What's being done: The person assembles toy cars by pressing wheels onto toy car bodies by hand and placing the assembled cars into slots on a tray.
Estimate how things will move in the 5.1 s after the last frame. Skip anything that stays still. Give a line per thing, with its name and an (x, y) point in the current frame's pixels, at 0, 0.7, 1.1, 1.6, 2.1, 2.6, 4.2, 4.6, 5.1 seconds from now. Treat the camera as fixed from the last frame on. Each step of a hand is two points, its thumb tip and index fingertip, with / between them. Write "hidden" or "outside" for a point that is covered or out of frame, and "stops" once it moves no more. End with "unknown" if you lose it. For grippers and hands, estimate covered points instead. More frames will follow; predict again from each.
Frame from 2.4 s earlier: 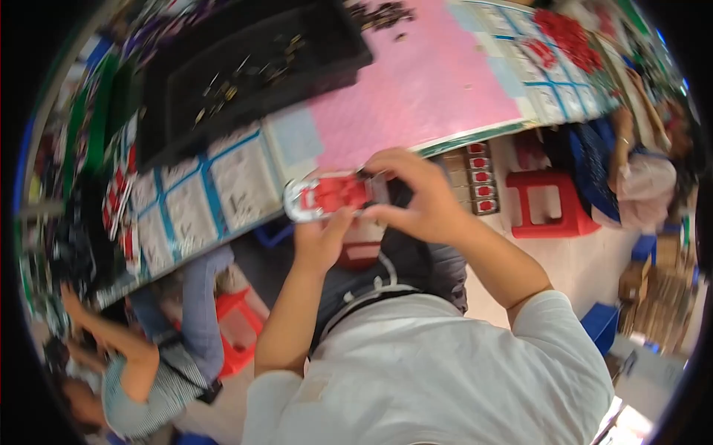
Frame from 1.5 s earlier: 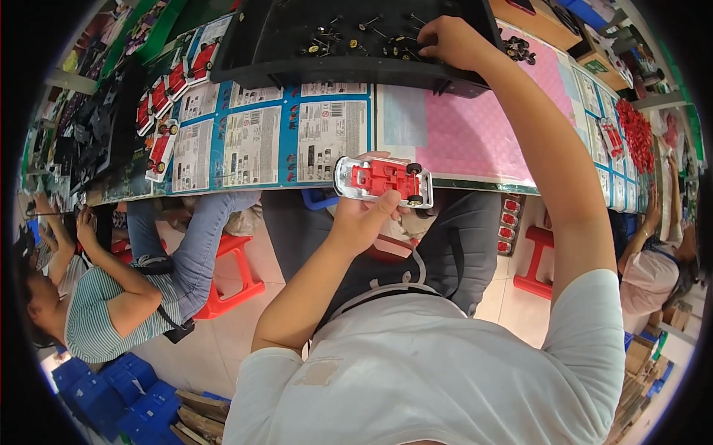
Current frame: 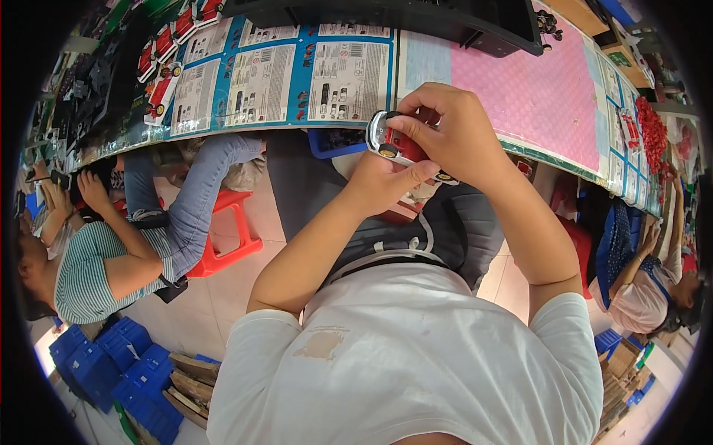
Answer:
red and white toy car: (405, 148) (208, 95) (179, 101) stops
red and white toy car: (628, 131) (628, 131) (630, 129) (611, 121) (505, 120) (483, 118) (429, 130) (428, 129) (411, 129)
axle with black wheels: (391, 136) (198, 78) hidden hidden hidden hidden (183, 79) stops
axle with black wheels: hidden hidden (533, 41) (533, 41) (540, 48) (470, 131) (447, 148) (450, 146) (446, 141)
axle with black wheels: hidden hidden hidden hidden hidden hidden outside (482, 22) (386, 125)
left hand: (435, 169)/(429, 134) (189, 89)/(196, 90) (152, 109)/(164, 109) (374, 122)/(373, 114) (473, 141)/(465, 112) (467, 138)/(462, 108) (433, 150)/(436, 129) (442, 151)/(443, 138) (421, 161)/(424, 144)
right hand: (401, 125)/(407, 114) (580, 137)/(582, 140) (618, 142)/(627, 142) (607, 135)/(610, 132) (546, 48)/(548, 42) (480, 161)/(488, 142) outside (487, 37)/(498, 21) (406, 144)/(418, 101)

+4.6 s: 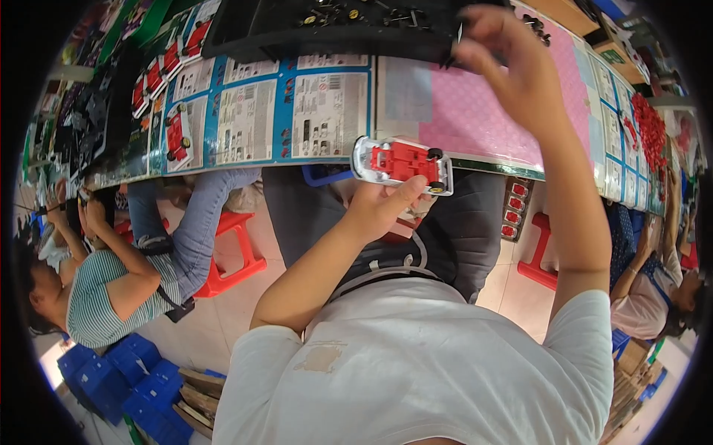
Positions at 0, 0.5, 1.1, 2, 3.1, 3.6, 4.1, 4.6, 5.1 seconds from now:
red and white toy car: (402, 165) (389, 163) (217, 133) (175, 133) (156, 136) stops
red and white toy car: hidden hidden hidden hidden (620, 134) (545, 136) (420, 142) (429, 139) (420, 140)
axle with black wheels: (436, 170) (428, 166) (231, 143) (173, 150) hidden hidden hidden hidden hidden
axle with black wheels: (458, 40) (359, 161) (193, 121) (175, 113) hidden hidden hidden hidden hidden
axle with black wheels: hidden hidden hidden hidden hidden hidden hidden (550, 55) (523, 117)
left hand: (423, 180)/(426, 164) (404, 190)/(407, 171) (207, 126)/(213, 129) (184, 142)/(162, 148) (380, 126)/(377, 111) (507, 156)/(505, 146) (428, 142)/(429, 123) (438, 132)/(442, 124) (433, 147)/(431, 121)
right hand: (463, 56)/(475, 37) (383, 179)/(392, 135) (480, 101)/(485, 95) (484, 99)/(487, 98) (615, 144)/(630, 144) (548, 161)/(564, 144) (532, 41)/(535, 33) (547, 65)/(551, 62) (519, 138)/(533, 105)

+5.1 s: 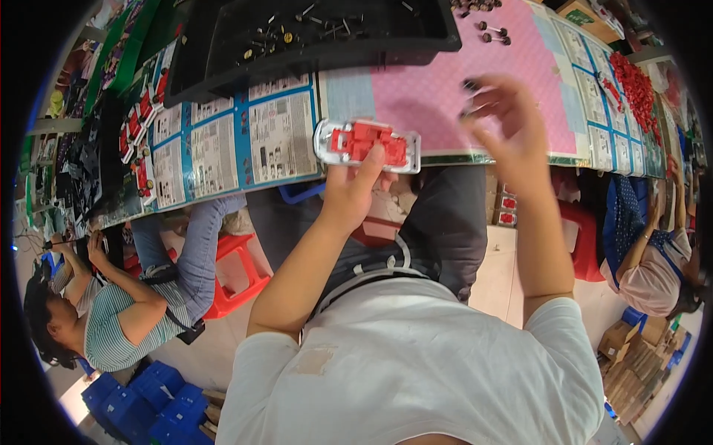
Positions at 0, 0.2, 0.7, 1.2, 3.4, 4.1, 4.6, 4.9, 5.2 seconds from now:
red and white toy car: (367, 146) (372, 145) (329, 155) (328, 150) (154, 168) (147, 184) stops
axle with black wheels: (468, 100) (407, 150) (371, 154) (371, 152) hidden hidden hidden hidden hidden
axle with black wheels: (495, 39) (495, 39) (495, 39) hidden (525, 44) (532, 99) (620, 107) (607, 104) (605, 109)
left hand: (377, 150)/(377, 125) (380, 150)/(385, 129) (342, 155)/(352, 138) (342, 155)/(348, 134) (141, 163)/(153, 167) (227, 172)/(216, 162) (317, 150)/(305, 133) stops
right hand: (466, 124)/(478, 85) (409, 178)/(419, 132) (487, 98)/(506, 83) outside (510, 46)/(525, 36) (526, 109)/(541, 91) (612, 107)/(624, 101) (603, 104)/(614, 100) (599, 103)/(611, 106)

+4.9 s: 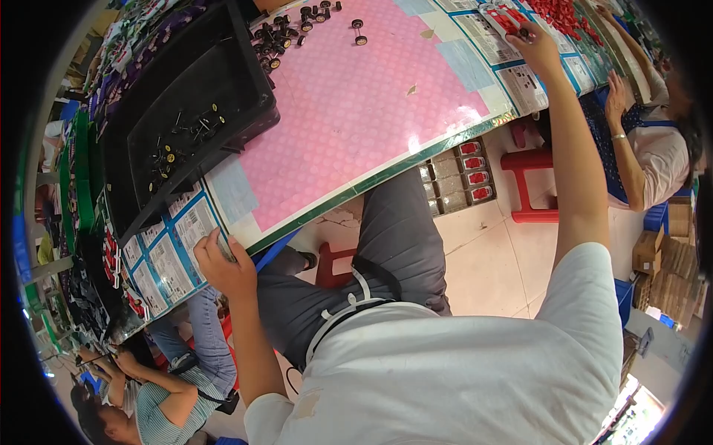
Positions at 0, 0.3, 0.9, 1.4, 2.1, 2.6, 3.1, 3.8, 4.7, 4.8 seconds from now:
red and white toy car: (505, 22) (517, 23) (297, 247) (233, 275) (214, 283) (229, 291) (218, 297) (205, 322) (136, 284) (135, 289)
axle with black wheels: (524, 34) (523, 41) (345, 237) (283, 251) (273, 252) (291, 257) (293, 268) (263, 280) hidden hidden
axle with black wheels: hidden hidden hidden hidden hidden (235, 93) (230, 244) (223, 278) hidden hidden
left hand: (231, 237)/(218, 228) (230, 236)/(217, 227) (330, 249)/(316, 203) (269, 269)/(258, 230) (262, 268)/(251, 232) (274, 272)/(265, 235) (279, 268)/(271, 243) (243, 292)/(240, 257) (122, 290)/(131, 287) (121, 299)/(130, 300)
right hand: (514, 37)/(526, 26) (509, 39)/(526, 35) (354, 262)/(337, 214) (257, 226)/(227, 185) (211, 96)/(207, 87) (243, 97)/(234, 90) (239, 263)/(223, 225) (296, 163)/(300, 152) (315, 144)/(316, 139) (309, 147)/(311, 142)

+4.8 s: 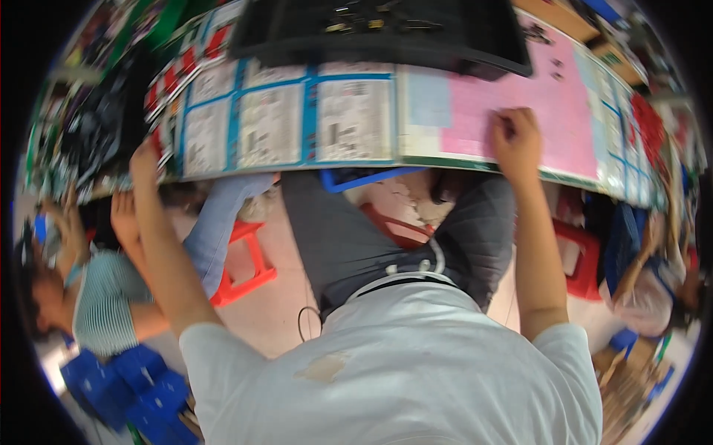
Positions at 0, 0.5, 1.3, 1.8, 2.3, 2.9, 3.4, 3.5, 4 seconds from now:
red and white toy car: (156, 147) (168, 137) hidden hidden hidden hidden hidden hidden hidden
red and white toy car: (628, 127) (628, 127) (625, 128) (607, 135) (474, 175) (399, 152) (396, 153) (406, 155) (419, 180)
axle with black wheels: (557, 69) (561, 69) (630, 141) (618, 158) (506, 190) (430, 159) (427, 159) (437, 164) hidden
axle with black wheels: hidden hidden hidden hidden hidden hidden (428, 15) (419, 77) (402, 174)
left hand: (130, 151)/(138, 159) (280, 155)/(270, 144) (317, 130)/(313, 130) (397, 147)/(394, 147) (466, 184)/(475, 170) (394, 160)/(410, 149) (399, 160)/(410, 150) (410, 165)/(418, 153) (426, 204)/(433, 200)
right hand: (491, 115)/(494, 113) (548, 79)/(559, 68) (620, 129)/(629, 136) (605, 147)/(616, 151) (486, 211)/(507, 174) (408, 21)/(401, 4) (431, 33)/(432, 26) (430, 95)/(434, 84) (408, 196)/(418, 164)

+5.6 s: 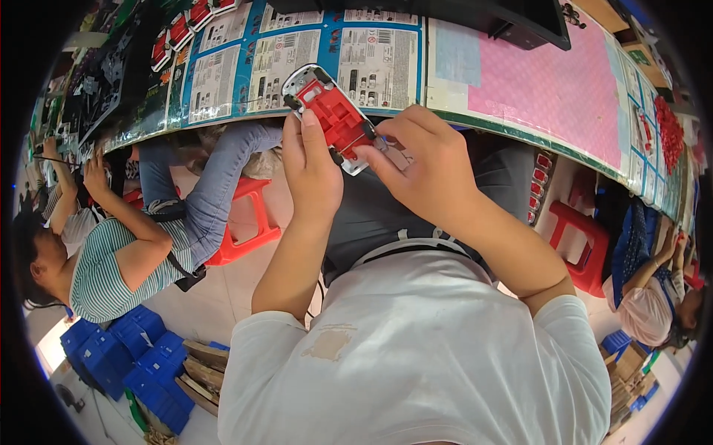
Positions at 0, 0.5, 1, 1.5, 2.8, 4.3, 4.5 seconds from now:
red and white toy car: (331, 118) (352, 137) (353, 140) (356, 133) (154, 102) stops
red and white toy car: (644, 130) (644, 130) (644, 130) (644, 130) (644, 130) (592, 115) (512, 128)
axle with black wheels: (352, 142) (371, 160) (372, 162) (370, 152) hidden hidden hidden
axle with black wheels: (308, 89) (332, 104) (332, 107) (337, 98) hidden hidden hidden
left hand: (303, 117)/(320, 104) (329, 131)/(344, 122) (329, 133)/(345, 124) (328, 126)/(350, 110) (187, 93)/(168, 94) (530, 152)/(515, 113) (532, 145)/(526, 126)
right hand: (373, 153)/(383, 132) (395, 171)/(404, 162) (392, 168)/(402, 160) (388, 171)/(398, 143) (548, 92)/(549, 92) (586, 131)/(593, 102) (568, 108)/(569, 102)

